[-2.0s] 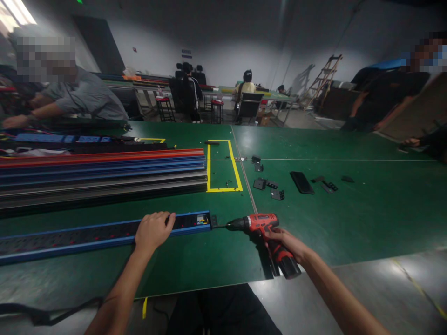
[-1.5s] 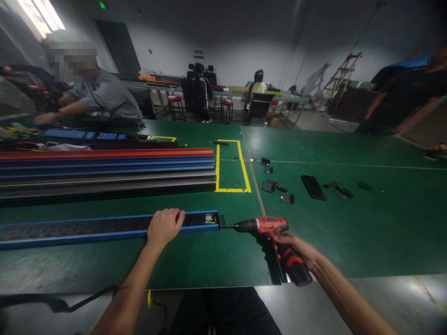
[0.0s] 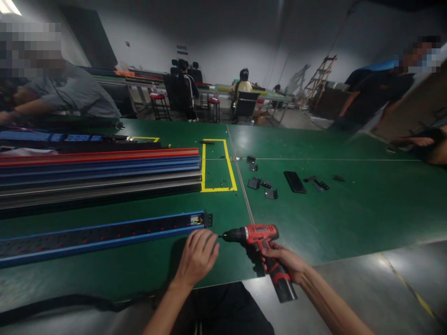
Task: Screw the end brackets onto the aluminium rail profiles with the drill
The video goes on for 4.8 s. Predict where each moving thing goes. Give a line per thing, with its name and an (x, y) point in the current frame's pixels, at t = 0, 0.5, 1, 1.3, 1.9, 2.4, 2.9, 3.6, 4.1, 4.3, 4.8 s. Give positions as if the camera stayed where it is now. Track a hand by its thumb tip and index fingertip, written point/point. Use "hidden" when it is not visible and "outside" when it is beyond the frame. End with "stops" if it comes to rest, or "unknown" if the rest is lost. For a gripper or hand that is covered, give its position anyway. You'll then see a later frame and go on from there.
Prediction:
red and black cordless drill: (263, 239) (265, 250) (266, 254) (268, 255) (272, 241) (261, 233) stops
left hand: (215, 243)/(219, 238) (260, 257)/(258, 254) (272, 261)/(261, 257) (273, 264)/(262, 258) (220, 234)/(223, 237) (195, 217)/(208, 217) (195, 220)/(207, 218) (193, 219)/(206, 218) (195, 219)/(206, 218) (194, 220)/(206, 218) (191, 221)/(206, 220)
right hand: (260, 251)/(263, 250) (261, 278)/(261, 262) unknown

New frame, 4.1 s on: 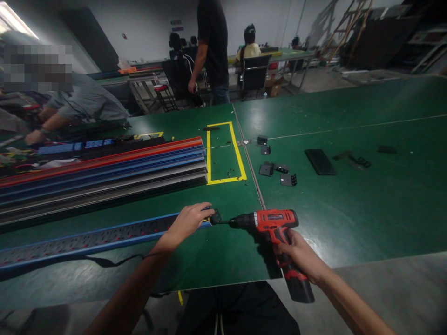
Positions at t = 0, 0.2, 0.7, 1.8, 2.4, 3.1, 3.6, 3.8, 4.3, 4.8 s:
left hand: (202, 215)/(214, 213) (201, 216)/(214, 213) (198, 217)/(214, 215) (170, 212)/(171, 204) (152, 214)/(153, 221) stops
right hand: (276, 249)/(277, 240) (275, 248)/(276, 240) (269, 241)/(273, 238) (264, 231)/(273, 237) stops

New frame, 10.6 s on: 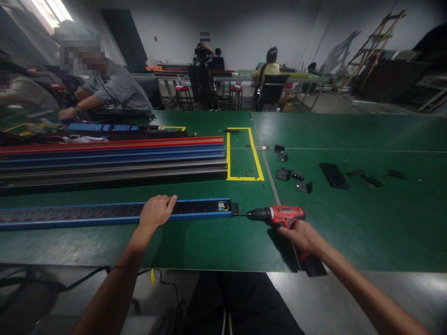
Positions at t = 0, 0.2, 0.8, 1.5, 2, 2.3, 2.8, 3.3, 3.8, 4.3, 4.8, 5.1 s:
left hand: (177, 197)/(172, 206) (176, 197)/(171, 206) (176, 197)/(172, 206) (176, 197)/(171, 206) (176, 197)/(171, 207) (176, 197)/(171, 206) (176, 197)/(171, 206) (176, 197)/(171, 207) (176, 197)/(171, 207) (189, 204)/(191, 190) (226, 219)/(235, 210) (228, 218)/(234, 211)

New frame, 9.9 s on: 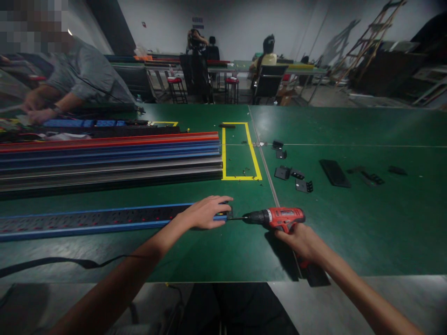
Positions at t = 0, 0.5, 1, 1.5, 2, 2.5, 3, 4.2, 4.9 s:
red and black cordless drill: (286, 222) (285, 223) (286, 223) (286, 222) (285, 223) (286, 223) (286, 222) (300, 229) (301, 231)
left hand: (223, 222)/(230, 214) (223, 222)/(229, 214) (222, 222)/(229, 214) (222, 222)/(229, 214) (222, 222)/(229, 214) (222, 223)/(229, 214) (223, 222)/(229, 215) (237, 180)/(242, 183) (235, 223)/(238, 222)
right hand: (277, 231)/(286, 241) (278, 231)/(287, 241) (279, 231)/(286, 240) (277, 231)/(285, 240) (277, 231)/(286, 241) (278, 231)/(285, 240) (279, 231)/(285, 240) (292, 241)/(299, 247) (293, 239)/(301, 249)

